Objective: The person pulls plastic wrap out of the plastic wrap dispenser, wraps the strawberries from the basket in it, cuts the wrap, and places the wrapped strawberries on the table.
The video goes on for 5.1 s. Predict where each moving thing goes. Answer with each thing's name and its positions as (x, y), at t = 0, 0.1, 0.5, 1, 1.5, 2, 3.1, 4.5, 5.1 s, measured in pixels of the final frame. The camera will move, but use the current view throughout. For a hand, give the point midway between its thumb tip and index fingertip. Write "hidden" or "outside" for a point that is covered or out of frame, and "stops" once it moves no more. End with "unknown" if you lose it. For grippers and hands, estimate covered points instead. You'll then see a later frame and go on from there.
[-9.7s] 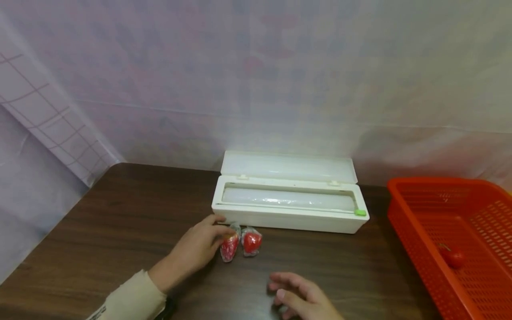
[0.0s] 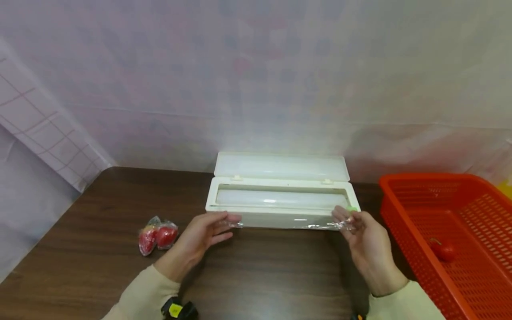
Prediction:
sheet of clear plastic wrap: (288, 220) (288, 221) (286, 230) (287, 240) (279, 235) (275, 233) (283, 233) (281, 250) (278, 252)
right hand: (349, 213) (349, 214) (349, 219) (357, 230) (348, 220) (330, 212) (343, 228) (344, 225) (343, 215)

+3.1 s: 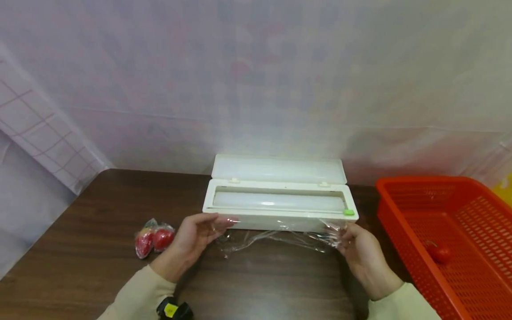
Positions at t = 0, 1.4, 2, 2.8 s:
sheet of clear plastic wrap: (280, 235) (279, 252) (276, 254) (275, 249)
left hand: (221, 215) (215, 236) (218, 221) (214, 219)
right hand: (340, 229) (341, 227) (340, 217) (332, 225)

